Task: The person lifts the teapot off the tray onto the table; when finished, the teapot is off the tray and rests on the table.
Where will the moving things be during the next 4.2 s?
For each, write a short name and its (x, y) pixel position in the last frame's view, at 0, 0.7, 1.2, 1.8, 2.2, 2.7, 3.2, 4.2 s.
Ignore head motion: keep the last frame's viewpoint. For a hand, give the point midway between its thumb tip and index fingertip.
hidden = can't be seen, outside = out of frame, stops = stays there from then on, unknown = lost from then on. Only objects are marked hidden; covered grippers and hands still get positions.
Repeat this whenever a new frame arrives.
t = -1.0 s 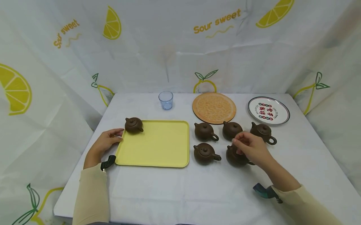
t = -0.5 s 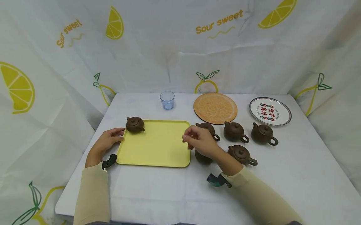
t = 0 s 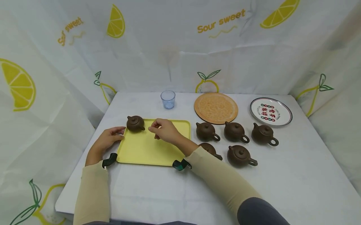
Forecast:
brown clay teapot: (135, 124) (135, 124) (133, 124) (140, 126) (143, 125) (155, 122) (181, 119) (235, 129)
right hand: (154, 130) (144, 127) (143, 125) (149, 126) (154, 124) (168, 122) (195, 119) (252, 132)

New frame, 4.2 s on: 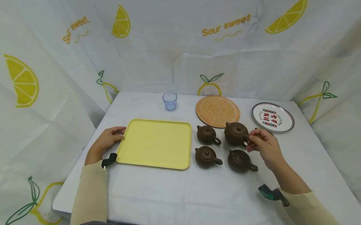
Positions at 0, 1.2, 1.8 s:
brown clay teapot: (236, 133) (268, 158) (271, 161)
right hand: (254, 136) (288, 163) (290, 166)

